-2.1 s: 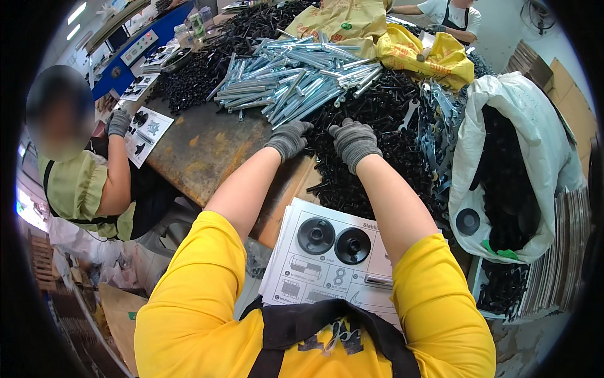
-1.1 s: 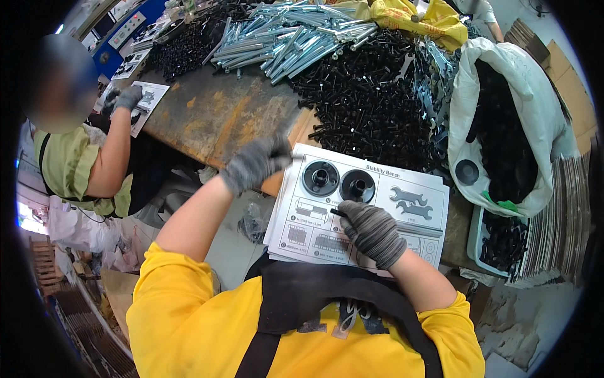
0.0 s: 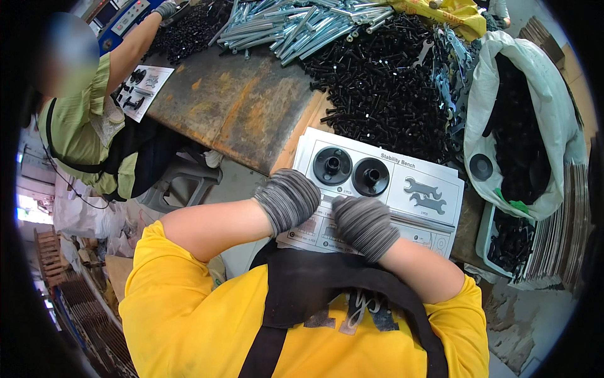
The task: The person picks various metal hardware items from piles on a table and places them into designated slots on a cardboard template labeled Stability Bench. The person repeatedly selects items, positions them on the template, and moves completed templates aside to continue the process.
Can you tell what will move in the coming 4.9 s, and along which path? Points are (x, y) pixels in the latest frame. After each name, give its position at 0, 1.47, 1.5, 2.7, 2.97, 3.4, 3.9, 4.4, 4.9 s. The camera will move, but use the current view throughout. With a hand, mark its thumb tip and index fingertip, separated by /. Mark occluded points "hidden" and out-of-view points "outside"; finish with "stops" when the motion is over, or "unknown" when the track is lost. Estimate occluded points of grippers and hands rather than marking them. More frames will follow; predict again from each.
short black bolts: hidden (329, 110) (329, 110) (302, 214) (306, 219) (310, 221) (296, 223) (291, 218) (301, 220)
left hand: (298, 198)/(292, 195) (319, 114)/(323, 104) (321, 115)/(326, 106) (295, 211)/(305, 205) (300, 223)/(307, 210) (306, 234)/(313, 214) (301, 236)/(307, 217) (295, 233)/(300, 212) (305, 235)/(307, 212)
right hand: (342, 214)/(346, 209) (386, 124)/(391, 111) (383, 124)/(388, 110) (326, 226)/(318, 215) (329, 227)/(329, 218) (317, 237)/(324, 224) (379, 247)/(378, 233) (496, 235)/(497, 232) (514, 227)/(514, 224)

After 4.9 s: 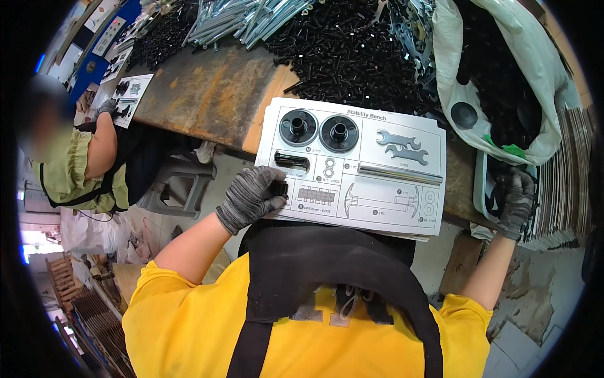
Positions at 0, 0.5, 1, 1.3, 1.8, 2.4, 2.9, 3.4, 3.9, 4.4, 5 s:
Stability Bench cardboard template: (349, 167) (349, 167) (349, 167) (349, 168) (332, 161) (234, 133) (207, 118) (194, 108) (184, 102) stops
long black bolt: (292, 158) (292, 158) (292, 158) (292, 158) (272, 146) (178, 121) (166, 109) (157, 104) stops
long black bolt: (292, 164) (292, 164) (292, 164) (292, 164) (271, 153) (176, 125) (165, 112) (157, 107) (152, 104) stops
short black bolts: (278, 189) (277, 190) (275, 189) (275, 189) (259, 176) (168, 141) (156, 125) (148, 120) stops
black T-handle knob: hidden (404, 201) (408, 205) (408, 205) (392, 205) (261, 165) (219, 140) (204, 128) hidden hidden (191, 122)
left hand: (282, 202)/(280, 178) (282, 204)/(279, 179) (255, 202)/(247, 179) (258, 213)/(254, 181) (230, 179)/(230, 165) (192, 162)/(202, 148) (171, 141)/(180, 131) (159, 134)/(153, 139) (287, 18)/(278, 5) (303, 4)/(301, 7) (327, 120)/(333, 124)
right hand: (513, 176)/(512, 173) (403, 208)/(409, 198) (444, 190)/(448, 177) (443, 187)/(445, 171) (429, 197)/(422, 172) (311, 178)/(297, 148) (324, 153)/(309, 129) (380, 154)/(377, 139) (377, 156)/(376, 143) (370, 151)/(370, 140) (488, 121)/(489, 107)

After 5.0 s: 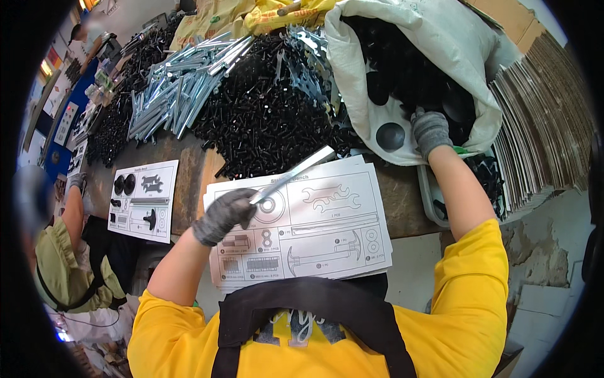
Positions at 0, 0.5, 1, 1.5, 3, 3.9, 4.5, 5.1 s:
silver metal rod: (291, 176) (336, 227) (322, 233) stops
black round plastic disc: hidden hidden (330, 156) (231, 204) stops
black round plastic disc: hidden hidden (342, 159) (268, 204) stops
long black bolt: hidden hidden hidden hidden hidden (209, 221) (228, 237) (233, 233)
left hand: (250, 201)/(261, 198) (298, 237)/(302, 228) (305, 214)/(299, 184) (230, 218)/(228, 205) (242, 108)/(247, 100) (205, 229)/(206, 213) (224, 242)/(218, 237) (226, 241)/(224, 238)
right hand: (420, 128)/(418, 113) (422, 119)/(421, 104) (353, 148)/(350, 142) (278, 193)/(278, 180) (265, 98)/(257, 87) (256, 129)/(258, 121) (269, 249)/(268, 238) (261, 244)/(261, 239)

